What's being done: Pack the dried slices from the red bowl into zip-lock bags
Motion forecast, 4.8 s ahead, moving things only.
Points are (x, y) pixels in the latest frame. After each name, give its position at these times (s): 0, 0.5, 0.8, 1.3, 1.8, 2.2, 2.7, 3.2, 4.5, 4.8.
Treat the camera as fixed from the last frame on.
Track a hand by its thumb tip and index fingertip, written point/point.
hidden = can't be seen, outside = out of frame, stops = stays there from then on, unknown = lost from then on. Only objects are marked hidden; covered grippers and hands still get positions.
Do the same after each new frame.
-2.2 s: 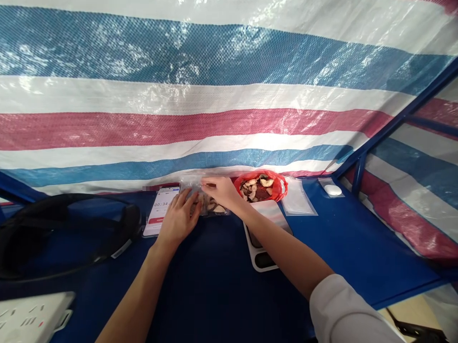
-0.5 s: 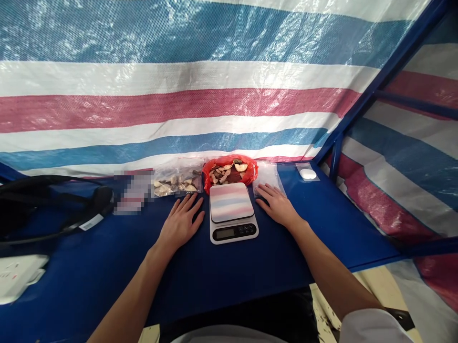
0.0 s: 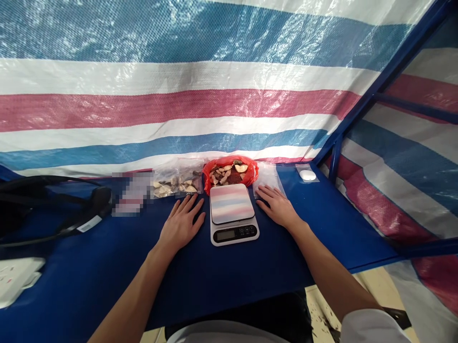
clear zip-lock bag: (268, 178) (268, 178) (268, 178) (267, 181) (266, 182) (261, 184) (230, 198) (224, 200) (206, 180) (206, 178)
left hand: (203, 214)/(204, 200) (204, 214)/(204, 200) (204, 214)/(204, 200) (204, 214)/(205, 200) (203, 212)/(204, 202) (207, 200)/(210, 194) (214, 188)/(217, 181) (216, 192)/(217, 183) (204, 172)/(206, 166) (205, 175)/(208, 172)
right hand: (258, 202)/(254, 192) (257, 190)/(255, 182) (258, 191)/(255, 184) (260, 188)/(256, 188) (273, 181)/(271, 181) (260, 180)/(255, 180) (234, 189)/(230, 191) (233, 189)/(230, 191) (216, 174)/(214, 175) (219, 171)/(218, 170)

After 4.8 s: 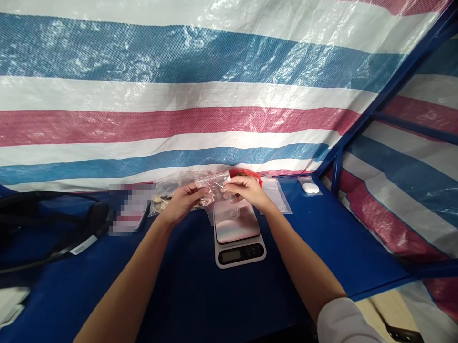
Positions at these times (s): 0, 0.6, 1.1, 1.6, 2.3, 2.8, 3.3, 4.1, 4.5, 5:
clear zip-lock bag: (213, 194) (211, 210) (208, 214) (209, 215) (214, 213) (220, 208) (219, 207) (219, 209) (218, 207) (206, 199)
left hand: (211, 191)/(214, 187) (211, 195)/(211, 196) (213, 189)/(210, 204) (218, 192)/(215, 201) (214, 196)/(209, 203) (235, 209)/(221, 180) (228, 202)/(219, 185) (232, 206)/(226, 187) (228, 202)/(224, 184) (216, 194)/(209, 181)
right hand: (226, 186)/(223, 185) (223, 190)/(220, 192) (217, 198)/(216, 204) (219, 197)/(216, 197) (229, 195)/(228, 201) (227, 194)/(228, 199) (230, 191)/(228, 195) (223, 199)/(221, 203) (227, 193)/(223, 190) (236, 189)/(230, 188)

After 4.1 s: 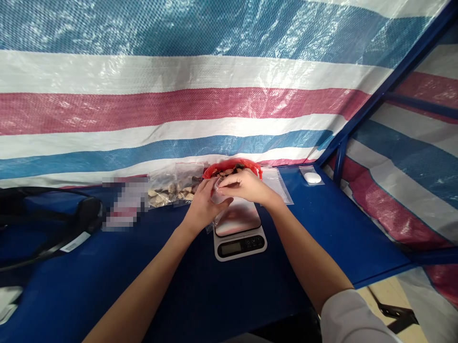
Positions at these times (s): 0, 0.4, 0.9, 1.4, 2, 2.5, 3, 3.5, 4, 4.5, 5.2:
clear zip-lock bag: (217, 201) (215, 199) (203, 191) (202, 191) (203, 193) (208, 195) (211, 199) (211, 199) (211, 199) (211, 198) (204, 195)
bunch of dried slices: hidden hidden hidden hidden (226, 181) (224, 171) (220, 186) hidden hidden hidden hidden
left hand: (231, 198)/(224, 178) (226, 194)/(221, 175) (213, 186)/(205, 172) (212, 185)/(208, 175) (213, 188)/(209, 174) (216, 192)/(213, 176) (223, 199)/(221, 178) (224, 198)/(221, 178) (224, 198)/(222, 179) (223, 194)/(219, 179) (218, 187)/(213, 179)
right hand: (220, 191)/(219, 195) (224, 185)/(220, 182) (234, 180)/(228, 179) (228, 185)/(221, 187) (225, 184)/(219, 182) (230, 175)/(225, 172) (222, 189)/(229, 196) (219, 186)/(223, 195) (218, 192)/(219, 197) (221, 185)/(213, 184) (237, 179)/(228, 179)

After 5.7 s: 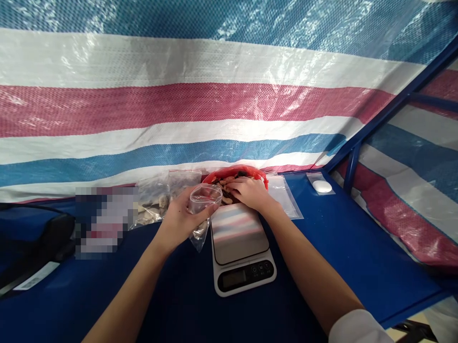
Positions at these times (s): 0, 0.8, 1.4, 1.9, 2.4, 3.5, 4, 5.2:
clear zip-lock bag: (203, 213) (205, 214) (209, 215) (210, 219) (209, 216) (195, 214) (197, 215) (203, 215)
left hand: (220, 204)/(213, 189) (222, 205)/(216, 191) (225, 210)/(221, 192) (229, 215)/(226, 193) (226, 210)/(222, 191) (212, 198)/(206, 187) (214, 199)/(206, 188) (218, 204)/(214, 190)

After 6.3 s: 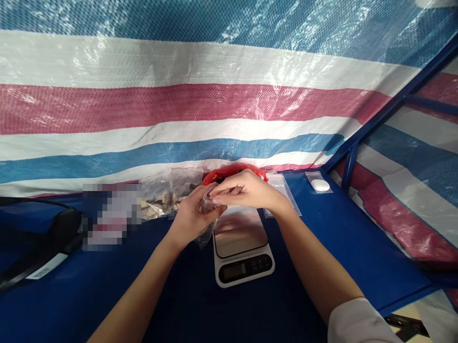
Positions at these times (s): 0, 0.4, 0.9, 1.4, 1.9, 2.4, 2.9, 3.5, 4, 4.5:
clear zip-lock bag: (208, 212) (212, 209) (234, 210) (240, 209) (240, 210) (240, 210) (240, 210) (240, 210) (240, 210) (243, 212)
left hand: (226, 205)/(223, 188) (230, 209)/(224, 183) (230, 224)/(230, 200) (217, 222)/(217, 206) (207, 237)/(206, 216) (208, 238)/(206, 216) (208, 238)/(208, 217) (208, 238)/(208, 217) (209, 231)/(212, 213) (230, 227)/(231, 210)
right hand: (214, 203)/(207, 200) (225, 199)/(219, 200) (259, 204)/(256, 201) (276, 203)/(269, 201) (274, 221)/(267, 210) (273, 223)/(266, 208) (273, 223)/(266, 208) (273, 223)/(266, 208) (278, 213)/(271, 201) (266, 212)/(262, 204)

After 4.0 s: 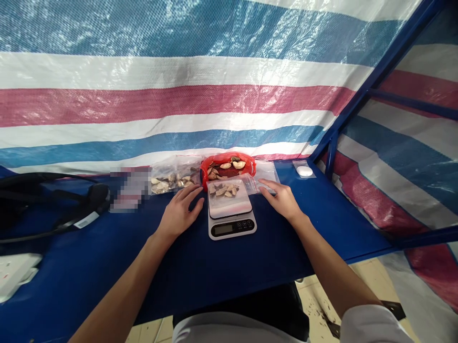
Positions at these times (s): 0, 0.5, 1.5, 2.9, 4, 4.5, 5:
clear zip-lock bag: (231, 188) (233, 189) (224, 190) (229, 195) (231, 201) stops
left hand: (203, 199)/(206, 188) (219, 196)/(222, 186) (235, 171)/(240, 172) (218, 169)/(218, 174) (217, 176)/(215, 178) (216, 178)/(215, 179) (220, 178)/(218, 181)
right hand: (260, 189)/(256, 181) (249, 186)/(248, 182) (240, 180)/(238, 179) (241, 170)/(239, 174) (240, 174)/(238, 178) stops

